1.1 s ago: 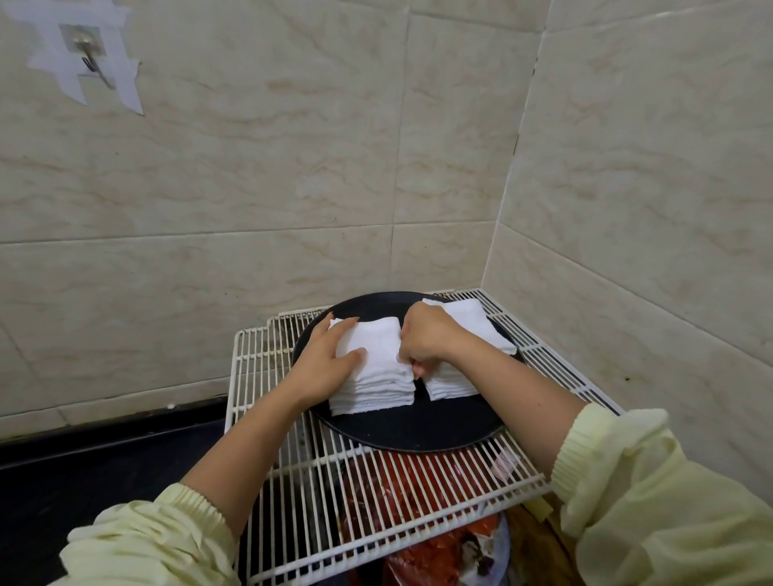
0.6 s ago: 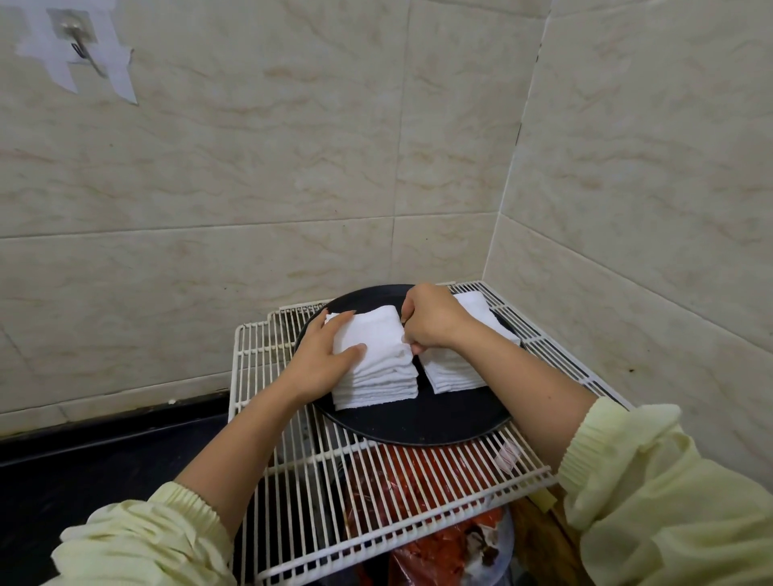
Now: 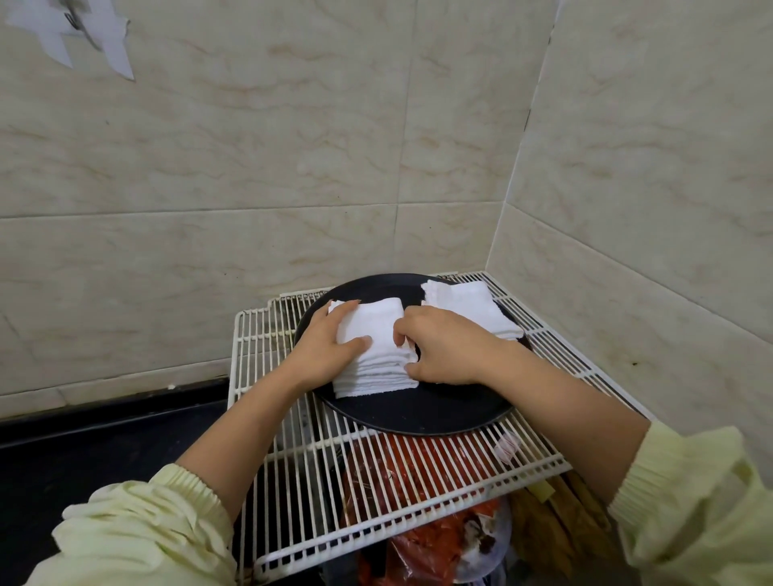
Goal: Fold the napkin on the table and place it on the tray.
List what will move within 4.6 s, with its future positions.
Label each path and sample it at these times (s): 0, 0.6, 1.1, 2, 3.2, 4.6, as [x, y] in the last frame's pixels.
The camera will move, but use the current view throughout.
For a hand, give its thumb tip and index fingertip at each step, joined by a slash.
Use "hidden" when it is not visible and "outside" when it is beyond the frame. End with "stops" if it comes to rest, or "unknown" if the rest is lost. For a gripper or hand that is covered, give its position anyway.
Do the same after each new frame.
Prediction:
stack of folded white napkins: [472, 314] [472, 314] [472, 314] [472, 314] [475, 328] [480, 329]
left hand: [369, 336]/[358, 299] [356, 321]/[348, 288] [348, 313]/[332, 304] [334, 274]/[312, 270] [446, 322]/[412, 307] [478, 359]/[467, 309]
right hand: [404, 358]/[394, 338] [405, 317]/[400, 322] [387, 321]/[390, 314] [395, 298]/[405, 284] [488, 304]/[488, 289] [501, 319]/[512, 354]

